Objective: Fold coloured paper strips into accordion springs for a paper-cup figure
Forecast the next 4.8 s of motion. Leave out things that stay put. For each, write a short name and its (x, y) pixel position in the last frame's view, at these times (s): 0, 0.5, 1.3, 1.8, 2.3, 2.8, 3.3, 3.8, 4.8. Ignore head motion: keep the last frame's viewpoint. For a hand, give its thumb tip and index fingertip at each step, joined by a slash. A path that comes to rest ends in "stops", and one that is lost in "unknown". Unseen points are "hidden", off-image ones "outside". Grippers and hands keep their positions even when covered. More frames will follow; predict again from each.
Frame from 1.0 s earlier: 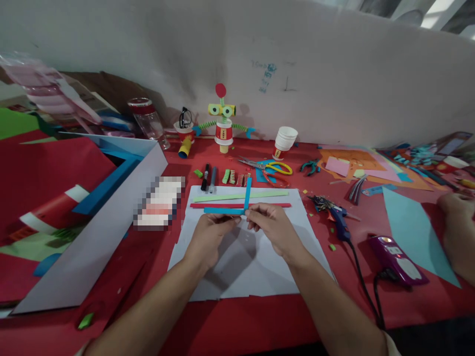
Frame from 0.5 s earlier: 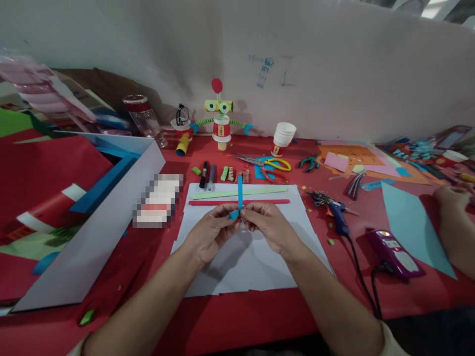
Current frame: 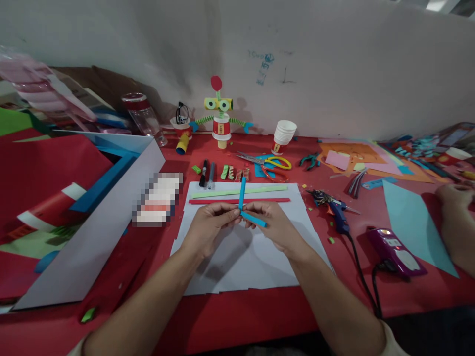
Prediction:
right hand: (240, 216)/(239, 218) (239, 209)/(241, 216) (243, 206)/(242, 208) (241, 208)/(238, 209) (244, 211)/(242, 214) (241, 207)/(242, 208) (239, 208)/(242, 208) (244, 206)/(248, 208) (236, 215)/(235, 212)

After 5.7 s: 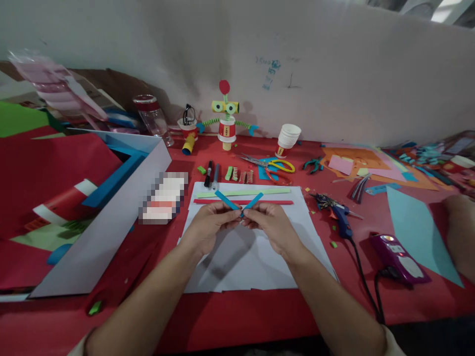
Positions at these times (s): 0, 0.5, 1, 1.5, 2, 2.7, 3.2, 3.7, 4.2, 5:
left hand: (242, 212)/(240, 210) (243, 210)/(242, 210) (244, 210)/(237, 208) (243, 211)/(241, 207) (242, 213)/(237, 207) (241, 208)/(235, 202) (244, 208)/(241, 212) (243, 211)/(240, 210) (241, 207)/(236, 200) (242, 211)/(239, 205)
right hand: (243, 210)/(243, 216) (247, 205)/(246, 213) (246, 210)/(247, 213) (250, 205)/(250, 207) (246, 209)/(247, 211) (241, 213)/(240, 206) (242, 210)/(242, 214) (244, 208)/(245, 215) (243, 209)/(243, 207) (249, 206)/(250, 208)

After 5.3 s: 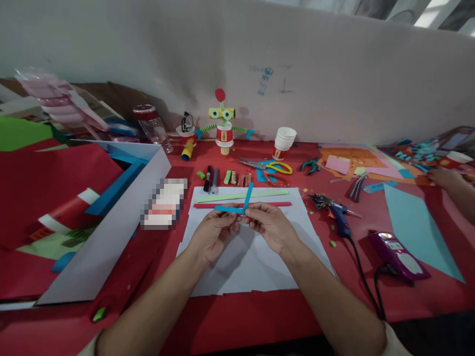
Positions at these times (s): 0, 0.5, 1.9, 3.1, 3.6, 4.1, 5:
joined blue paper strips: (243, 211) (242, 211) (235, 228) (239, 256) (242, 257) (241, 254) (236, 201)
left hand: (239, 215)/(238, 209) (242, 219)/(237, 211) (237, 232)/(233, 221) (240, 255)/(237, 258) (241, 258)/(237, 258) (241, 255)/(238, 255) (237, 203)/(234, 210)
right hand: (245, 210)/(247, 213) (243, 213)/(245, 215) (237, 240)/(236, 233) (242, 258)/(245, 261) (244, 260)/(245, 264) (243, 254)/(244, 261) (241, 201)/(242, 205)

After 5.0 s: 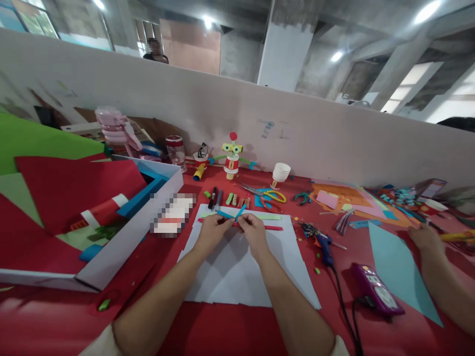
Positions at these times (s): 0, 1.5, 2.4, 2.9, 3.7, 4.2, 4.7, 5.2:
left hand: (235, 220)/(232, 225) (241, 222)/(239, 220) (241, 221)/(237, 221) (240, 218)/(238, 217) (242, 219)/(238, 223) (239, 218)/(233, 222) (238, 217)/(233, 219) (240, 218)/(237, 218)

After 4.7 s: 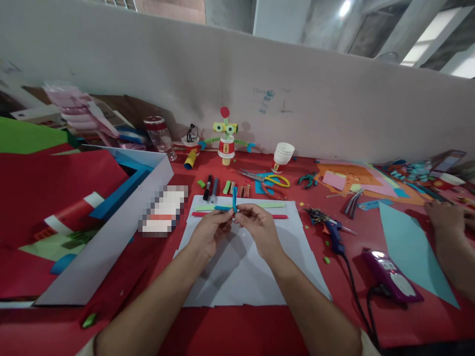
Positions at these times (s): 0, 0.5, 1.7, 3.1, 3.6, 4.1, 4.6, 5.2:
right hand: (237, 214)/(238, 208) (239, 213)/(239, 210) (242, 211)/(244, 211) (239, 211)/(241, 212) (244, 205)/(240, 214) (240, 211)/(240, 209) stops

